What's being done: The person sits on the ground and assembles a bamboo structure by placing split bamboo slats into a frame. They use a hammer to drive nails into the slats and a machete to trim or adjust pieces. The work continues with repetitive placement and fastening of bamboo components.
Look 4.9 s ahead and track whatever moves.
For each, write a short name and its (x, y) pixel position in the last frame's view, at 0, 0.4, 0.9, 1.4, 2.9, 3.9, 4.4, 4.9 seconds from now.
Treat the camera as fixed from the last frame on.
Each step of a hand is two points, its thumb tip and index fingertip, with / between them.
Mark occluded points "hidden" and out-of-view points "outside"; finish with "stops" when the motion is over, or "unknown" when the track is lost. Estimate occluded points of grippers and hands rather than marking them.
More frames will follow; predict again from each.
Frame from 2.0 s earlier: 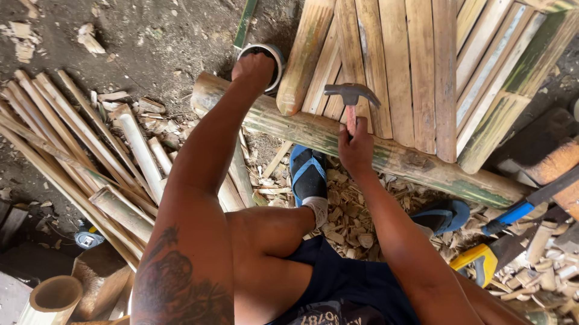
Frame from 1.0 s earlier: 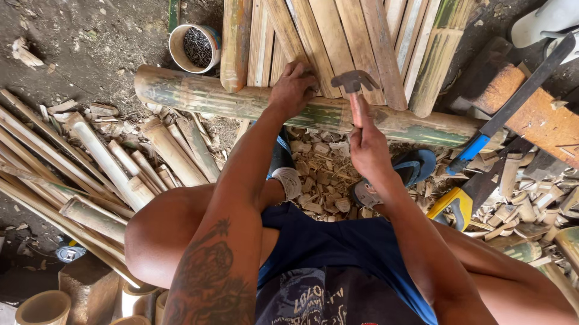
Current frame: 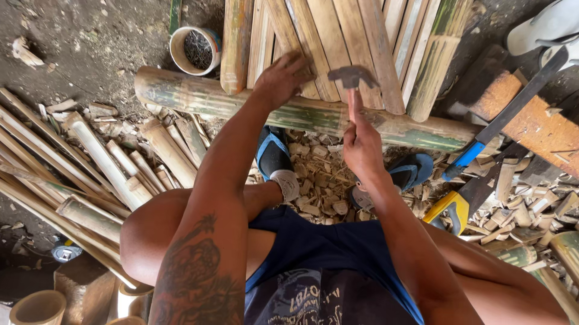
claw hammer: (355, 107) (355, 104) (338, 117) (309, 86) (290, 10) outside outside outside
left hand: (300, 94)/(316, 78) (295, 90)/(311, 79) (298, 91)/(313, 61) (239, 63)/(243, 38) outside outside outside outside
right hand: (350, 127)/(357, 96) (344, 123)/(352, 94) (338, 131)/(337, 107) (304, 106)/(301, 74) (283, 30)/outside outside outside outside

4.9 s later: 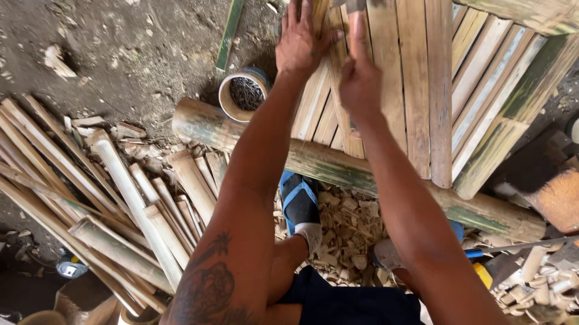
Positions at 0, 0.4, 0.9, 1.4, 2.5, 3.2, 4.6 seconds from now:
claw hammer: (357, 41) (370, 40) (397, 68) (383, 90) stops
split bamboo slat: (193, 188) (193, 188) (193, 188) (193, 188) (191, 205) (177, 193) (331, 129)
left hand: (342, 32)/outside (339, 30)/outside (281, 74)/(273, 43) (234, 174)/(226, 158) (186, 244)/(176, 233) (173, 236)/(153, 208) (330, 162)/(325, 144)
right hand: (360, 55)/(376, 22) (357, 54)/(369, 20) (397, 109)/(405, 83) (264, 214)/(246, 193) (221, 252)/(209, 239) (264, 248)/(250, 234) (361, 227)/(370, 202)

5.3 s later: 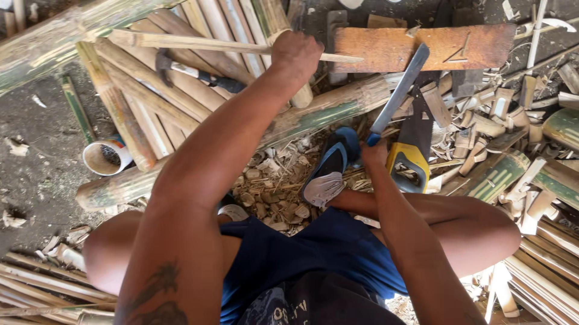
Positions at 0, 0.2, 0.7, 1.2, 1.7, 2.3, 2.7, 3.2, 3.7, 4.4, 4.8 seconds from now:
machete with blue handle: (398, 95) (421, 71) (366, 42) (445, 39) (406, 37) (411, 40) (412, 41) (377, 49) (311, 50) (179, 130) (181, 132)
split bamboo slat: (237, 47) (253, 37) (245, 28) (258, 47) (260, 52) (258, 56) (258, 58) (261, 58) (232, 72) (180, 146) (185, 148)
left hand: (306, 55)/(311, 52) (316, 56)/(316, 56) (324, 61)/(322, 53) (323, 65)/(324, 59) (324, 71)/(325, 62) (323, 73)/(325, 63) (325, 74)/(326, 65) (328, 72)/(328, 64) (176, 41)/(178, 43) (155, 133)/(158, 118) (160, 129)/(171, 112)
right hand: (363, 139)/(380, 139) (377, 124)/(392, 127) (368, 85)/(381, 74) (393, 81)/(408, 71) (394, 88)/(409, 75) (388, 81)/(398, 74) (390, 83)/(401, 80) (377, 90)/(388, 86) (318, 112)/(321, 107) (228, 172)/(234, 165) (226, 172)/(232, 168)

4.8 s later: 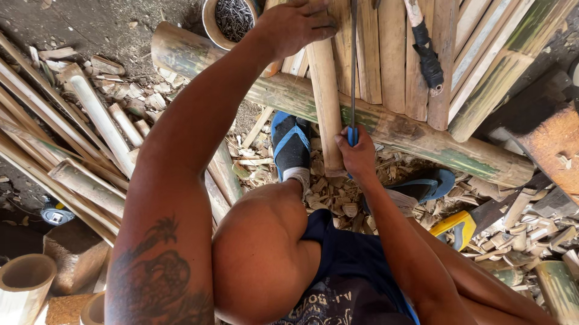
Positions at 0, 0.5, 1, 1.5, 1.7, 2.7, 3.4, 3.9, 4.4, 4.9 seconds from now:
machete with blue handle: (353, 72) (354, 72) (371, 74) (387, 121) (384, 120) (415, 129) outside outside outside (571, 140)
split bamboo slat: (324, 83) (326, 87) (325, 87) (328, 89) (327, 90) (329, 88) (565, 140) (565, 145) outside (498, 137)
left hand: (304, 34)/(334, 27) (308, 37)/(334, 30) (303, 32)/(333, 26) (307, 39)/(337, 29) (308, 40)/(337, 30) (309, 40)/(337, 30) (477, 155)/(492, 128) (483, 169)/(485, 144) (523, 181)/(545, 156) (494, 146)/(507, 131)
right hand: (337, 137)/(345, 137) (339, 137)/(347, 137) (354, 141)/(358, 138) (415, 146)/(419, 137) (416, 142)/(420, 135) (444, 154)/(446, 153) (559, 217)/(562, 220) outside (571, 189)/outside (514, 182)/(525, 182)

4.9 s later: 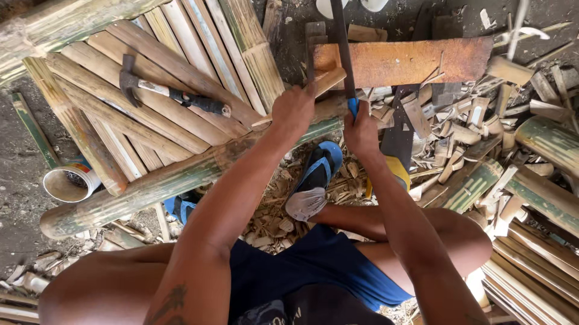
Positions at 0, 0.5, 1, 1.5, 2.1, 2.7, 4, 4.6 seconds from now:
machete with blue handle: (345, 54) (332, 57) (328, 56) (334, 52) (358, 52) (302, 62) (259, 112) (259, 112)
split bamboo slat: (303, 95) (297, 103) (297, 101) (298, 101) (298, 98) (174, 118) (139, 142) (140, 141)
left hand: (305, 103)/(306, 86) (306, 100)/(305, 99) (305, 103)/(301, 94) (304, 102)/(302, 93) (302, 106)/(300, 90) (189, 144)/(190, 116) (150, 169)/(144, 142) (152, 168)/(144, 141)
right hand: (349, 111)/(356, 104) (341, 103)/(350, 94) (341, 102)/(350, 92) (348, 99)/(359, 88) (350, 98)/(362, 92) (327, 121)/(341, 98) (168, 168)/(164, 161) (163, 167)/(159, 162)

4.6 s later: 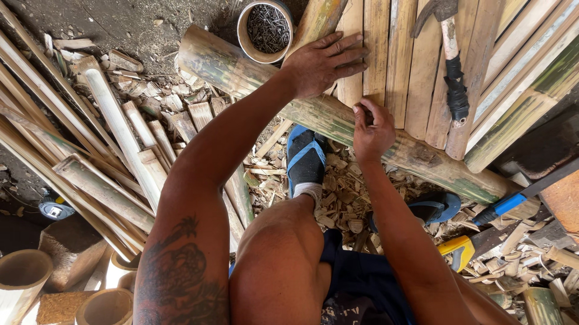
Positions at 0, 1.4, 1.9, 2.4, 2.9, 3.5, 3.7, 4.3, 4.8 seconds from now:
claw hammer: (451, 50) (387, 70) (386, 70) (398, 106) (393, 143) (397, 132) (392, 133) (400, 148) (387, 128)
left hand: (334, 89)/(368, 66) (272, 36)/(267, 36) (266, 37)/(264, 24) (347, 95)/(351, 89) (352, 106)/(345, 106) (352, 105)/(352, 100) (348, 107)/(360, 93) (341, 98)/(366, 68) (339, 93)/(367, 62)
right hand: (357, 107)/(363, 101) (380, 102)/(395, 80) (380, 100)/(395, 81) (387, 130)/(395, 125) (387, 161)/(399, 130) (387, 155)/(403, 121) (387, 158)/(399, 122) stops

